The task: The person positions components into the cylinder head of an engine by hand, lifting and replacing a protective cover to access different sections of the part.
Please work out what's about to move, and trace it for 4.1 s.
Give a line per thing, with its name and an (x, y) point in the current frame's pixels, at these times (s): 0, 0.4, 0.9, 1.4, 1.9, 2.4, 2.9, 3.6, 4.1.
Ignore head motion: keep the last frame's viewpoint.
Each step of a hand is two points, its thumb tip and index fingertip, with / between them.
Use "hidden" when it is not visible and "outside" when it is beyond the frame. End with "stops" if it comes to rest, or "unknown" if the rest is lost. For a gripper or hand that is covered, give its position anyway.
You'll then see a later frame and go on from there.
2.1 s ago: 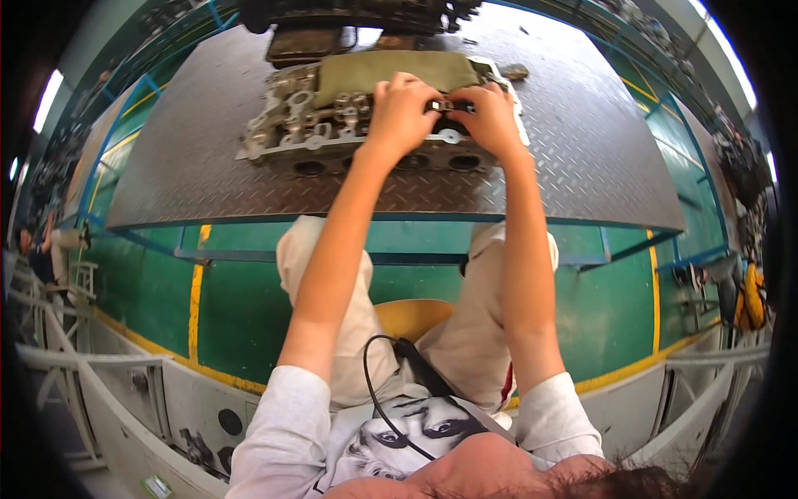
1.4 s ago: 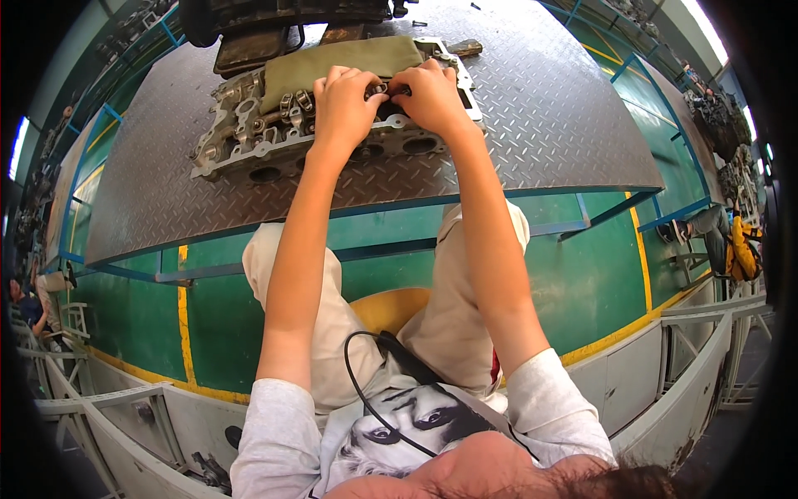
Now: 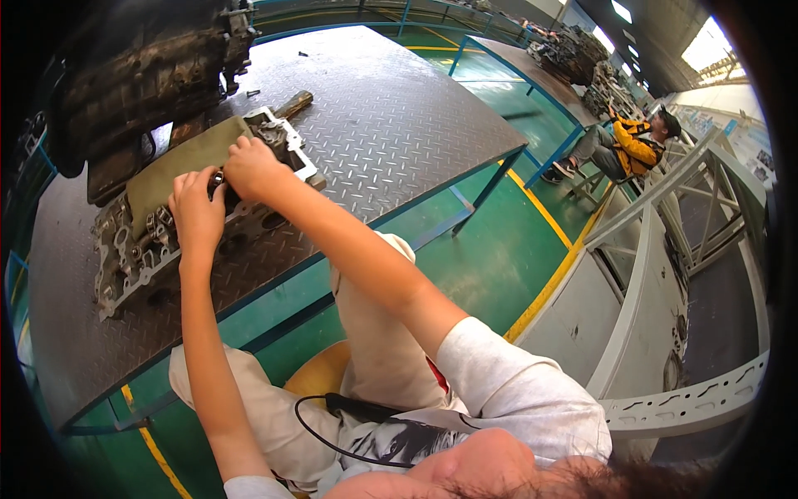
small metal rocker arm: hidden (227, 175) (247, 170) (250, 164) (249, 166) (241, 172) hidden hidden hidden
left hand: (218, 187)/(213, 169) (216, 190)/(207, 176) (228, 187)/(225, 173) (233, 185)/(227, 171) (230, 186)/(226, 170) (150, 198)/(147, 187) (165, 207)/(158, 209) (193, 212)/(186, 201) (187, 203)/(179, 195)
right hand: (238, 185)/(239, 174) (231, 191)/(231, 178) (250, 182)/(238, 170) (248, 180)/(241, 166) (247, 180)/(240, 166) (242, 183)/(233, 173) (205, 194)/(200, 176) (197, 201)/(188, 183) (199, 200)/(187, 188)

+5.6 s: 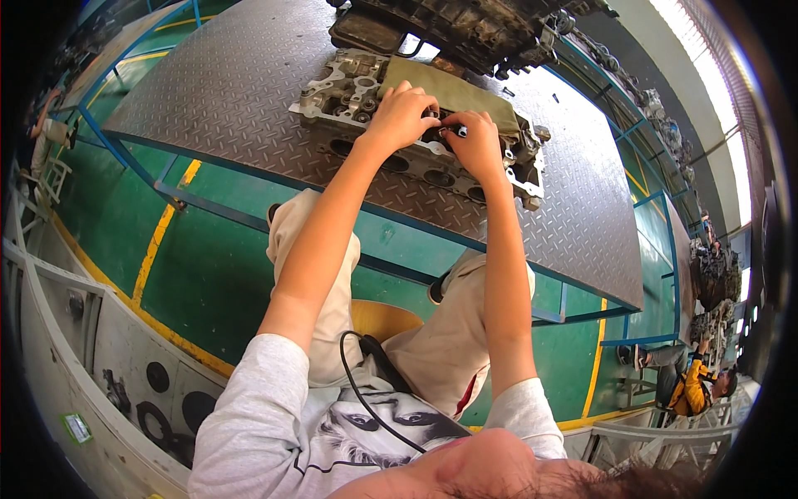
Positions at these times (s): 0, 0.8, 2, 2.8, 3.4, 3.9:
left hand: (435, 124)/(433, 112) (428, 122)/(431, 109) (430, 128)/(431, 114) (426, 106)/(426, 90) (428, 114)/(422, 97) (425, 103)/(421, 92)
right hand: (448, 133)/(447, 125) (436, 139)/(439, 130) (444, 134)/(446, 119) (454, 117)/(461, 110) (448, 124)/(460, 112) (512, 129)/(514, 126)

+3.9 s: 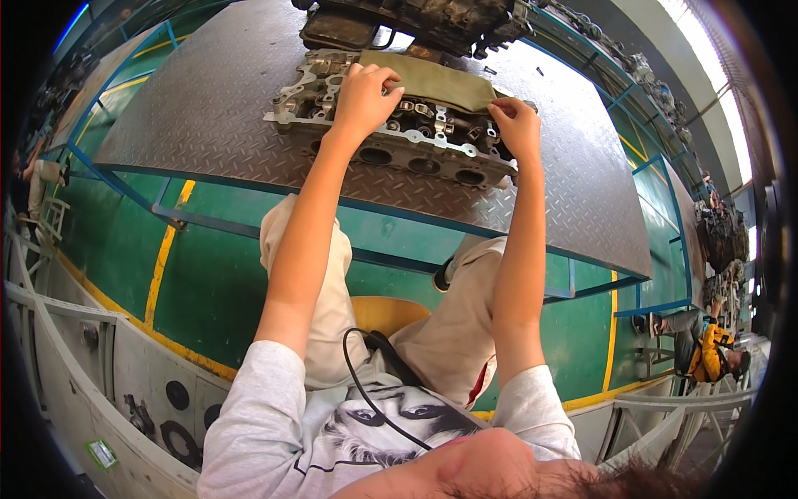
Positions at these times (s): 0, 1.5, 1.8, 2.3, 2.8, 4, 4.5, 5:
small metal rocker arm: (459, 128) hidden hidden hidden hidden (450, 112) stops
small metal rocker arm: (475, 132) hidden hidden hidden hidden (453, 120) (461, 118) (454, 115)
left hand: (400, 91)/(394, 81) (416, 121)/(430, 120) (418, 118)/(428, 116) (416, 123)/(442, 110) (438, 124)/(453, 117) (449, 117)/(453, 104) (447, 120)/(452, 109) (444, 120)/(448, 107)
right hand: (493, 106)/(496, 103) (449, 119)/(452, 118) (432, 118)/(438, 110) (432, 116)/(435, 107) (428, 123)/(439, 110) (451, 135)/(455, 125) (454, 128)/(458, 118) (449, 126)/(452, 115)

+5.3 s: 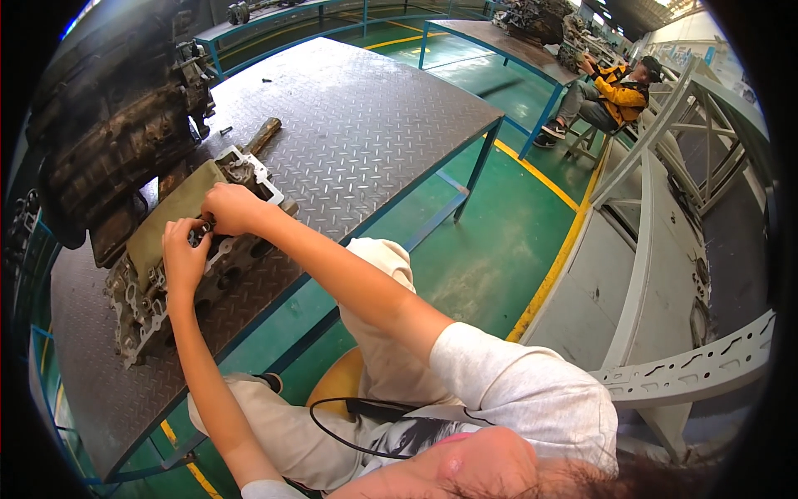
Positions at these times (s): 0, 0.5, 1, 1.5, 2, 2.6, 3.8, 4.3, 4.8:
small metal rocker arm: (208, 221) (220, 210) (223, 210) (210, 222) (192, 229) (211, 222) stops
left hand: (206, 235)/(199, 226) (216, 228)/(208, 219) (220, 230)/(211, 221) (155, 245)/(149, 237) (158, 276)/(154, 264) (132, 291)/(142, 278) (152, 288)/(147, 280) (147, 283)/(141, 273) (151, 283)/(140, 278)
right hand: (212, 231)/(209, 221) (224, 219)/(219, 210) (226, 221)/(220, 210) (222, 227)/(207, 217) (199, 237)/(190, 226) (200, 209)/(196, 203) (250, 202)/(241, 193) (241, 202)/(238, 199) (222, 180)/(218, 176)

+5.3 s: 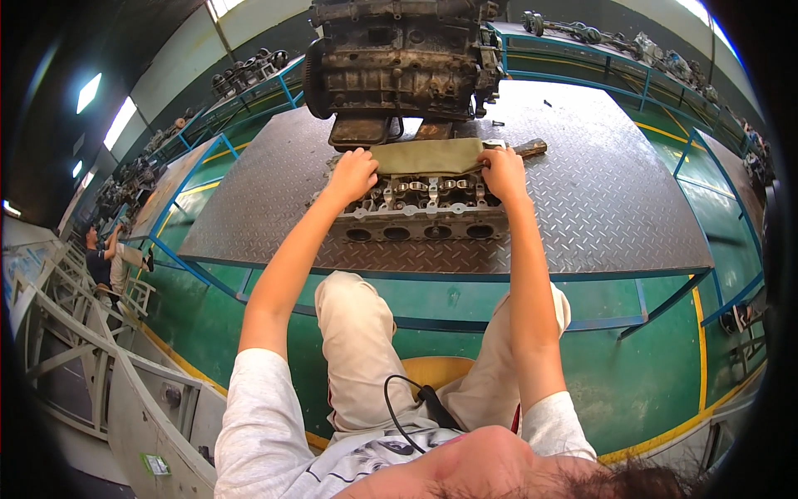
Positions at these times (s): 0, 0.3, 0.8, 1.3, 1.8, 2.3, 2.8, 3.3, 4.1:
olive green cloth cover: (426, 156) (427, 152) (421, 145) (405, 172) (394, 138) (394, 134) (418, 158) stops
left hand: (374, 177)/(370, 171) (371, 166)/(367, 160) (360, 147)/(356, 144) (344, 170)/(347, 163) (398, 182)/(389, 156) (347, 99)/(340, 96) (389, 179)/(392, 170) (417, 194)/(413, 181) (410, 191)/(407, 182)
right hand: (488, 168)/(482, 160) (488, 161)/(484, 157) (483, 149)/(481, 145) (476, 138)/(473, 134) (436, 94)/(435, 90) (460, 48)/(463, 46) (493, 159)/(490, 158) (467, 189)/(464, 184) (423, 192)/(420, 182)

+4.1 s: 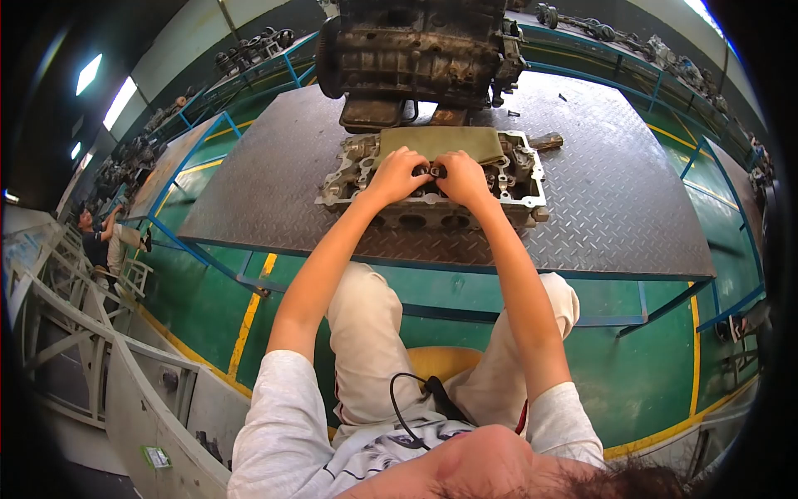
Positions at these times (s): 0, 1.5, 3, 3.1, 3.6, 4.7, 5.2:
left hand: (428, 178)/(425, 168) (433, 188)/(433, 176) (459, 188)/(459, 178) (464, 189)/(464, 180) (462, 186)/(463, 182) (479, 180)/(473, 168) (478, 180)/(474, 166)
right hand: (441, 180)/(438, 169) (487, 182)/(479, 181) (479, 184)/(473, 177) (485, 186)/(477, 178) (488, 187)/(480, 180) (493, 179)/(487, 168) (489, 180)/(485, 167)

